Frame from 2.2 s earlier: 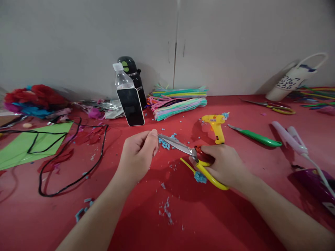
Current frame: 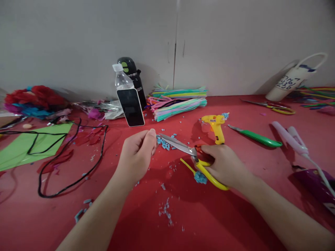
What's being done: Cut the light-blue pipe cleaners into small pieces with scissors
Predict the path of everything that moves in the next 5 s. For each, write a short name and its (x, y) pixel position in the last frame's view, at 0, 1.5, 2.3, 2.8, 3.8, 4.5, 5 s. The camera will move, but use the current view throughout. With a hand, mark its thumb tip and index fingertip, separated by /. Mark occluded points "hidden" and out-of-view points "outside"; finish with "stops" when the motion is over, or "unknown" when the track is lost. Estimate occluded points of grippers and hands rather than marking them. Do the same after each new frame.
large scissors with yellow and red handles: (194, 153) (192, 153) (194, 154) (201, 151) (206, 148) stops
left hand: (153, 132)/(150, 152) (154, 133)/(152, 151) (151, 133)/(149, 151) (170, 144)/(165, 163) (189, 158)/(186, 172) (187, 163)/(191, 162) (186, 162)/(189, 164)
right hand: (199, 162)/(211, 162) (199, 159)/(209, 162) (198, 159)/(211, 165) (188, 159)/(201, 162) (192, 159)/(196, 170) (191, 157)/(198, 172) (192, 155)/(196, 170)

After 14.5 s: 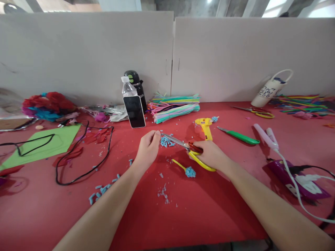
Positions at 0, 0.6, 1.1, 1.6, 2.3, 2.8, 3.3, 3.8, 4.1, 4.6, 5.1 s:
large scissors with yellow and red handles: (189, 148) (187, 146) (186, 142) (188, 143) (194, 140) (190, 148) (185, 148) (185, 147) (188, 143) (188, 138) (184, 136)
short light-blue pipe cleaner piece: (161, 134) hidden hidden hidden hidden hidden (150, 134) (152, 136) hidden hidden hidden
left hand: (160, 133)/(158, 143) (159, 131)/(157, 142) (164, 139)/(159, 147) (159, 142)/(157, 149) (168, 142)/(166, 152) (167, 141)/(167, 151) (148, 133)/(147, 144) (150, 135)/(149, 146) (138, 158)/(129, 168) (147, 162)/(145, 164) (168, 142)/(168, 141)
right hand: (191, 153)/(198, 155) (188, 152)/(195, 153) (189, 146)/(195, 150) (189, 148)/(193, 151) (185, 148)/(188, 150) (184, 153)/(193, 153) (186, 153)/(195, 156) (185, 153)/(195, 155) (187, 147)/(194, 152) (189, 143)/(193, 145) (186, 141)/(192, 143)

